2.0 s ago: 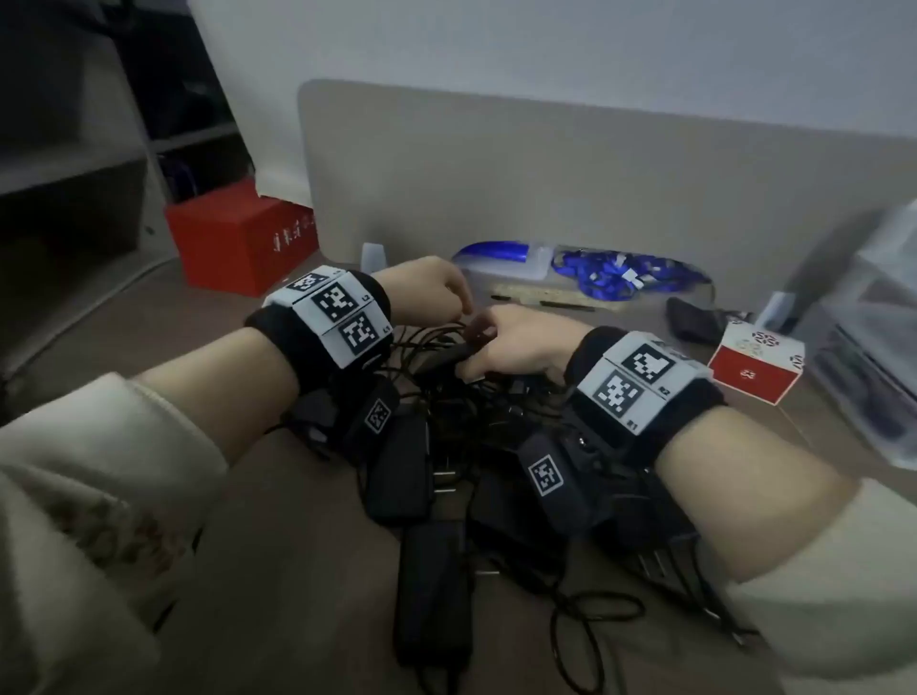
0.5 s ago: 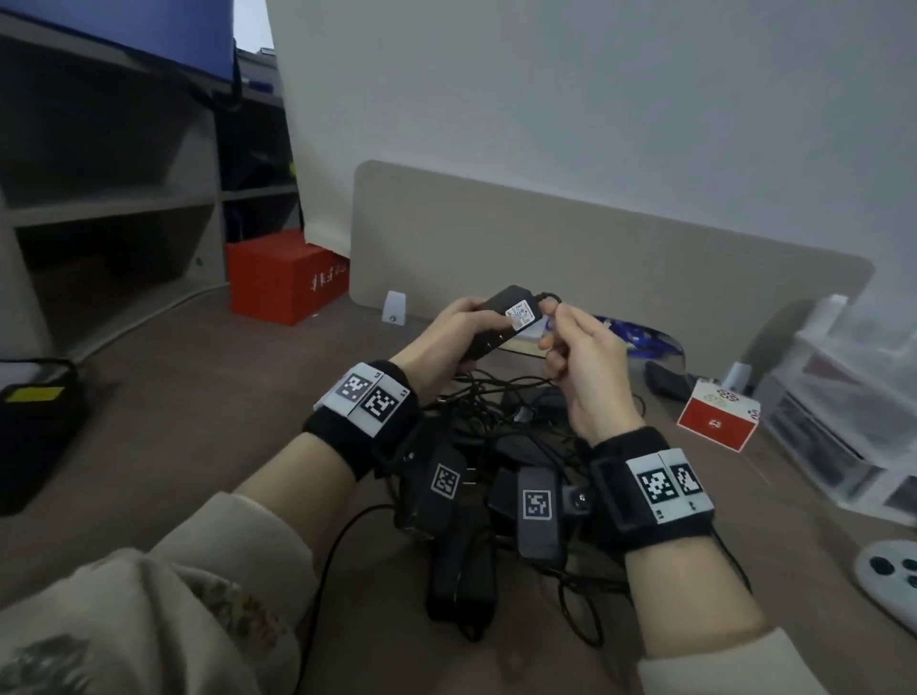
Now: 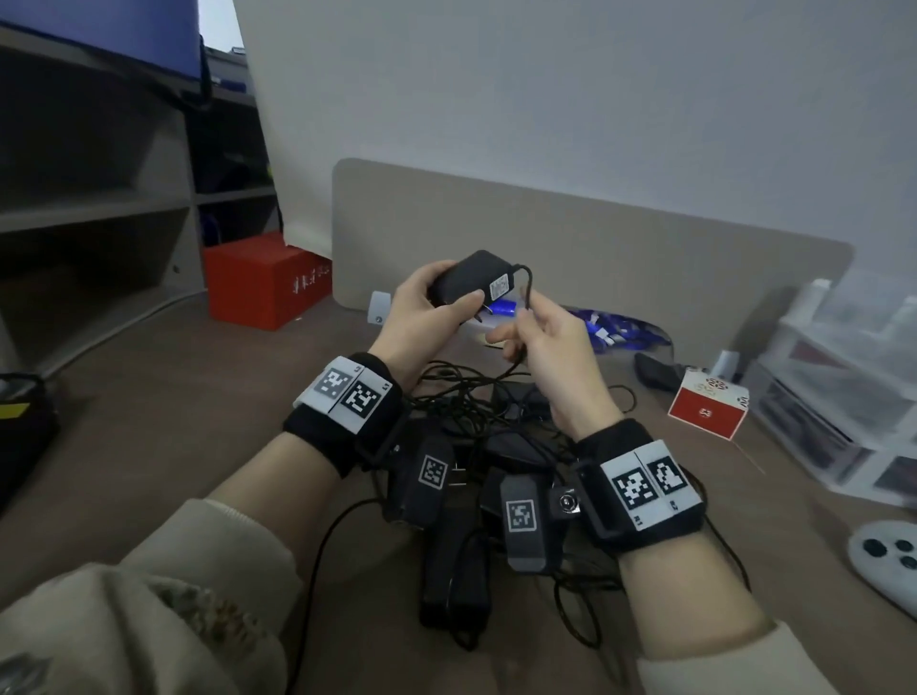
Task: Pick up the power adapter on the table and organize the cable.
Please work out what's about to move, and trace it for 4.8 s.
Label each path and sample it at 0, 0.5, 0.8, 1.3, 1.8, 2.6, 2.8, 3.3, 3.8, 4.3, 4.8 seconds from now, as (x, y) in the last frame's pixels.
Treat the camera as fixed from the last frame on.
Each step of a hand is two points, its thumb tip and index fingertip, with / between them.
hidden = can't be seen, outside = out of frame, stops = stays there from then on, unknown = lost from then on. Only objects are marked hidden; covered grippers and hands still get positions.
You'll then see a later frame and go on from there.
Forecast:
black power adapter with cable and white label: (474, 279) (472, 276) (486, 282) (503, 275) (483, 256) (489, 384) (476, 357) (459, 321) (476, 301) (484, 295) (483, 319)
left hand: (474, 293)/(464, 265) (483, 278)/(467, 260) (495, 279)/(485, 270) (473, 239)/(500, 283) (443, 211)/(486, 242) (499, 334)/(476, 367) (489, 313)/(459, 355) (473, 284)/(448, 327) (468, 247)/(452, 305) (439, 236)/(479, 294) (466, 246)/(463, 319)
right hand: (523, 311)/(505, 292) (506, 322)/(485, 311) (493, 313)/(498, 291) (481, 332)/(475, 348) (514, 313)/(518, 356) (511, 320)/(511, 350) (502, 329)/(501, 361) (490, 332)/(471, 322) (474, 340)/(469, 350) (484, 347)/(473, 356) (497, 345)/(553, 376)

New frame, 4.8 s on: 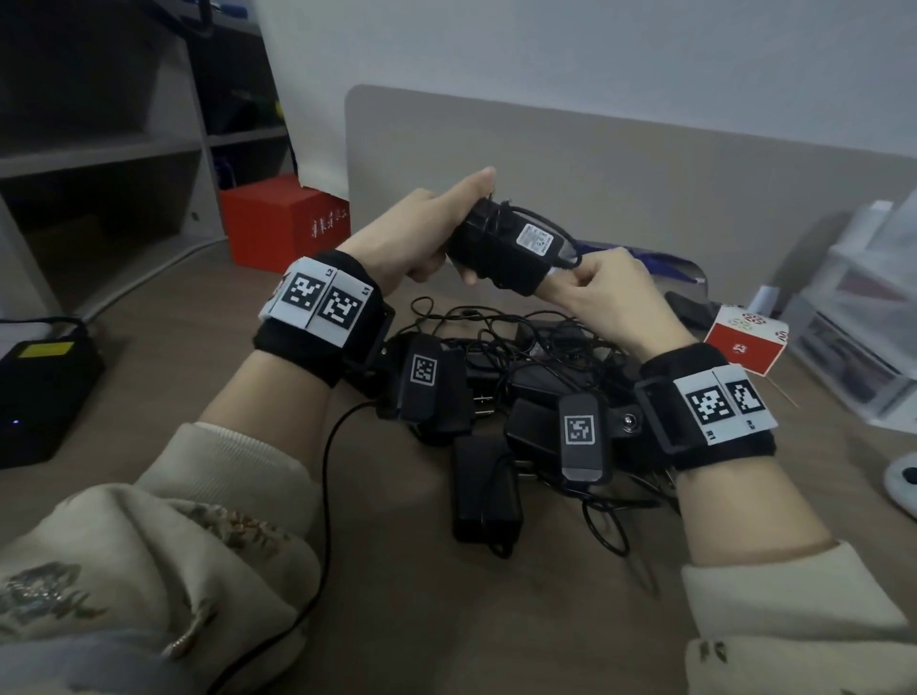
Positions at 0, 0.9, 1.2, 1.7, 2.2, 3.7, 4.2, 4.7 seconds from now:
black power adapter with cable and white label: (509, 246) (483, 279) (471, 255) (497, 217) (522, 212) (519, 232) (525, 238) (539, 263)
left hand: (490, 165)/(488, 245) (490, 219)/(435, 273) (468, 194)/(431, 257) (449, 162)/(488, 222) (474, 176)/(532, 241) (472, 179)/(507, 240) (481, 175)/(505, 236) (508, 195)/(513, 259)
right hand: (523, 275)/(581, 306) (515, 259)/(512, 277) (496, 280)/(485, 248) (501, 309)/(493, 307) (495, 308)/(510, 271) (502, 291)/(493, 282) (508, 287)/(502, 313) (542, 298)/(532, 308)

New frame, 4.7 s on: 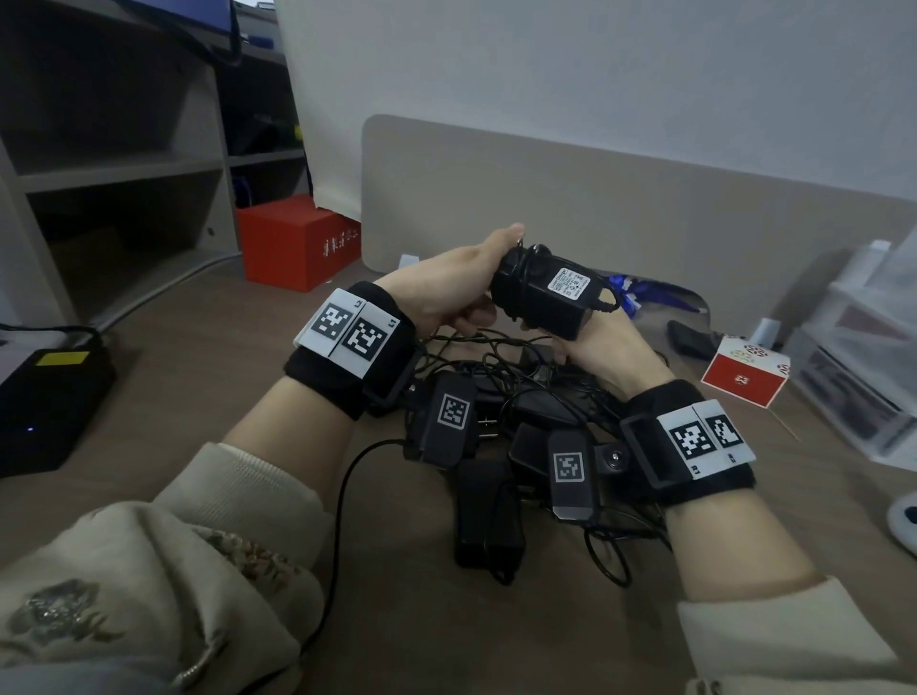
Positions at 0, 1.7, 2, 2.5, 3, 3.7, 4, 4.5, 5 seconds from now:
black power adapter with cable and white label: (546, 291) (482, 308) (486, 295) (523, 262) (517, 323) (482, 293) (475, 276) (486, 275) (490, 270)
left hand: (518, 226)/(521, 287) (467, 244)/(451, 276) (451, 253)/(444, 267) (481, 220)/(487, 260) (519, 243)/(489, 297) (478, 221)/(441, 275) (468, 202)/(449, 253) (483, 222)/(481, 277) (497, 206)/(480, 281)
right hand: (547, 324)/(538, 334) (485, 309)/(499, 347) (483, 330)/(474, 337) (495, 318)/(492, 336) (539, 288)/(564, 318) (516, 273)/(504, 292) (485, 293)/(483, 304) (482, 281)/(501, 304) (493, 282)/(503, 252)

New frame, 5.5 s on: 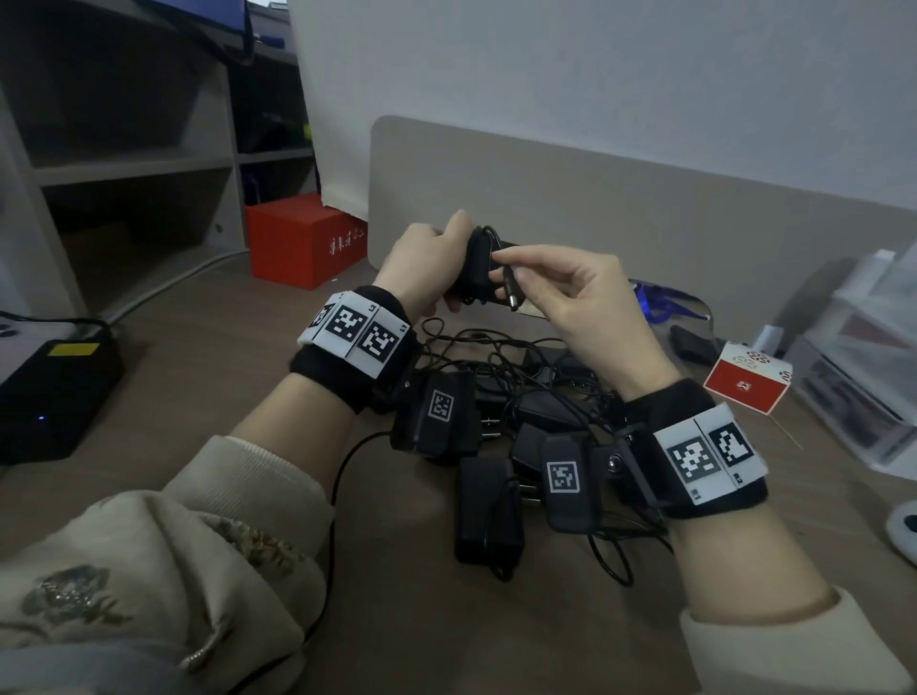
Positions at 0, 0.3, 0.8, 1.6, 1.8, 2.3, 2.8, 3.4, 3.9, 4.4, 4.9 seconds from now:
black power adapter with cable and white label: (481, 268) (483, 273) (492, 281) (521, 271) (525, 266) (529, 274) (529, 273) (544, 271) (537, 267) (535, 281) (541, 273)
left hand: (465, 216)/(470, 268) (466, 225)/(474, 272) (470, 226)/(473, 272) (510, 233)/(515, 264) (508, 232)/(513, 254) (511, 249)/(523, 250) (508, 240)/(520, 255) (534, 259)/(518, 258) (527, 276)/(524, 285) (526, 279)/(508, 306) (527, 283)/(508, 296)
right hand: (515, 273)/(495, 253) (500, 303)/(493, 266) (509, 283)/(522, 280) (531, 266)/(549, 273) (542, 265)/(547, 266) (546, 269)/(554, 278) (546, 259)/(552, 267) (556, 259)/(563, 266) (541, 269)/(553, 281) (541, 271)/(554, 286) (541, 276)/(549, 289)

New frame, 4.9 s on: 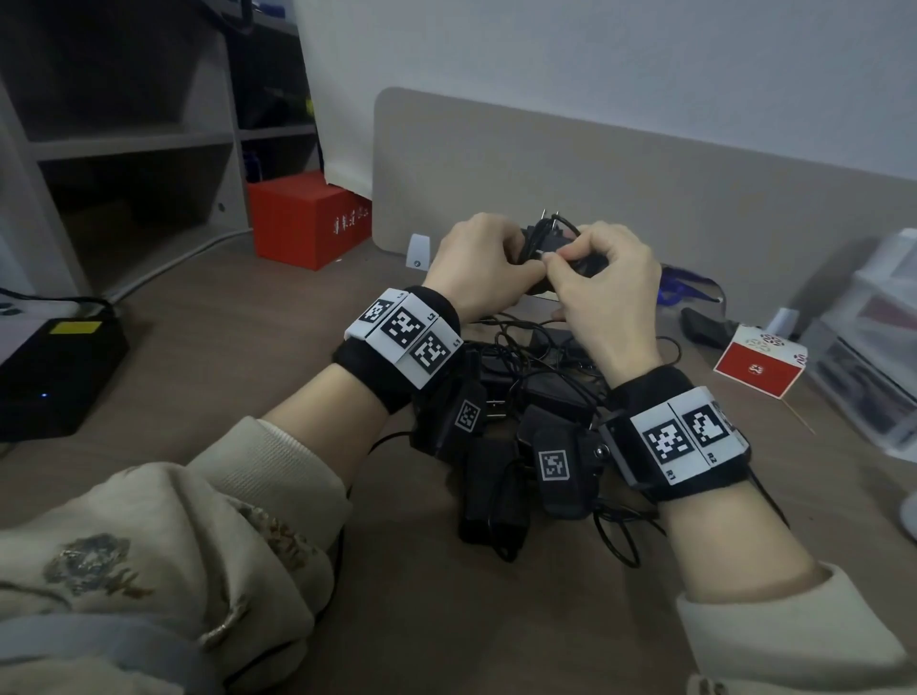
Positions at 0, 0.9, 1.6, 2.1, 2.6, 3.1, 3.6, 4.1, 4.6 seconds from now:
black power adapter with cable and white label: (549, 249) (552, 249) (542, 254) (542, 258) (544, 260) (547, 269) (550, 260) stops
left hand: (535, 260)/(515, 274) (535, 264)/(529, 279) (514, 259)/(513, 263) (537, 242)/(515, 256) (528, 237)/(516, 251) (529, 247)/(514, 257) (537, 244)/(520, 261) (528, 253)/(511, 266) (523, 245)/(508, 262)
right hand: (549, 253)/(557, 267) (542, 253)/(546, 255) (534, 262)/(533, 242) (542, 255)/(537, 232) (538, 263)/(534, 245) (543, 263)/(534, 249) (549, 257)/(545, 246) (543, 266)/(537, 257) (537, 262)/(534, 249)

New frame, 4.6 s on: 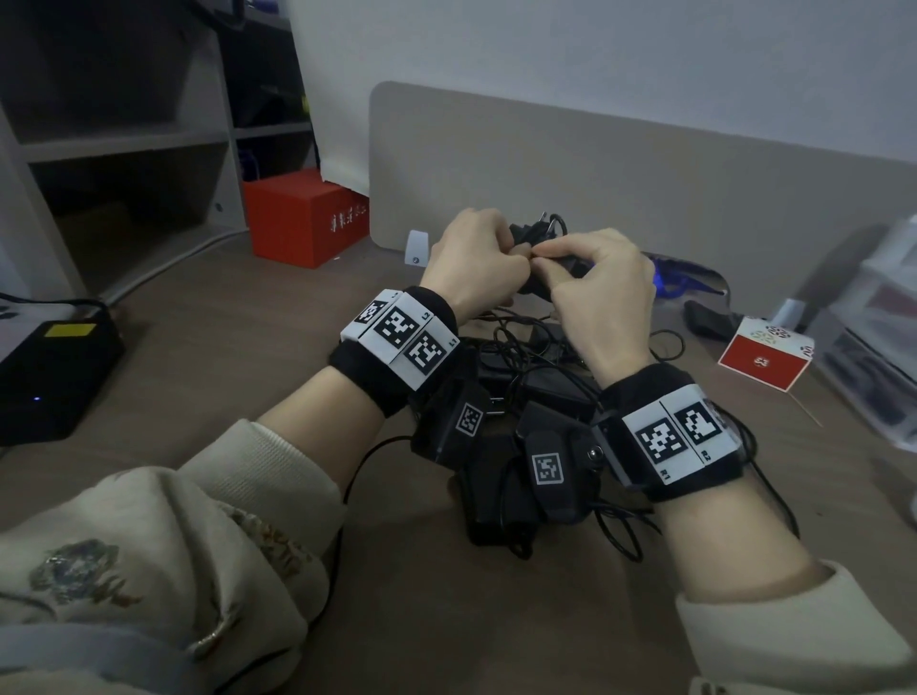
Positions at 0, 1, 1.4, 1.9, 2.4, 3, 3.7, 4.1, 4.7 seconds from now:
black power adapter with cable and white label: (540, 254) (542, 246) (530, 251) (535, 249) (533, 253) (542, 244) (555, 254) (556, 253) (567, 256)
left hand: (520, 239)/(505, 256) (520, 226)/(515, 244) (518, 207)/(503, 200) (528, 208)/(537, 246) (527, 214)/(533, 251) (520, 210)/(533, 245) (553, 228)/(556, 247) (554, 240)/(515, 296) (542, 254)/(501, 280)
right hand: (534, 256)/(531, 243) (547, 250)/(540, 239) (542, 243)/(538, 234) (537, 244)/(541, 233) (539, 252)/(534, 239) (526, 257)/(557, 203) (555, 206)/(563, 223) (562, 216)/(568, 229) (567, 218)/(579, 226)

